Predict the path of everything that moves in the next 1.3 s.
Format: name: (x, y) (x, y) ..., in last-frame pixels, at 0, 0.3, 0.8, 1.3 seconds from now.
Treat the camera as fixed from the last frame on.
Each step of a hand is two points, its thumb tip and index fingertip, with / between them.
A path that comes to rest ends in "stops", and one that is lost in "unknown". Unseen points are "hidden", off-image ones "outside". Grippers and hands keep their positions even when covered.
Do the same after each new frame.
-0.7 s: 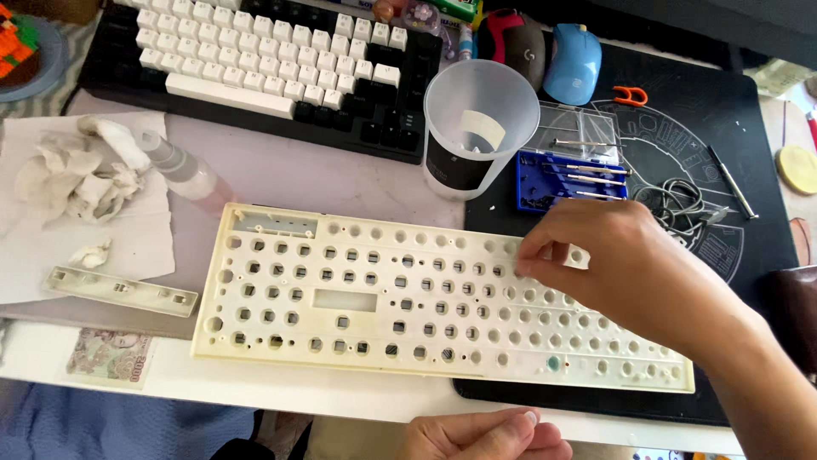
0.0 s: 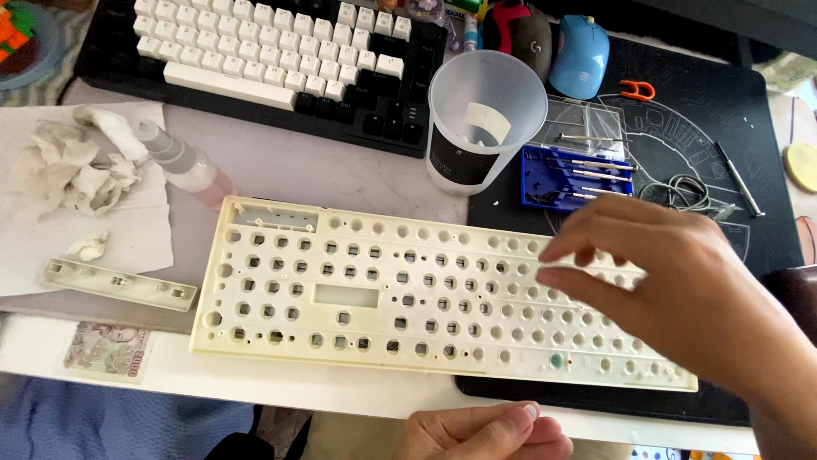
small white key plunger: hidden hidden (525, 304) (497, 275)
left hand: (521, 389)/(562, 391) (521, 387)/(566, 392) (494, 387)/(541, 402) (492, 387)/(542, 404)
right hand: (551, 289)/(550, 285) (559, 407)/(555, 396) (529, 310)/(543, 311) (500, 282)/(507, 273)

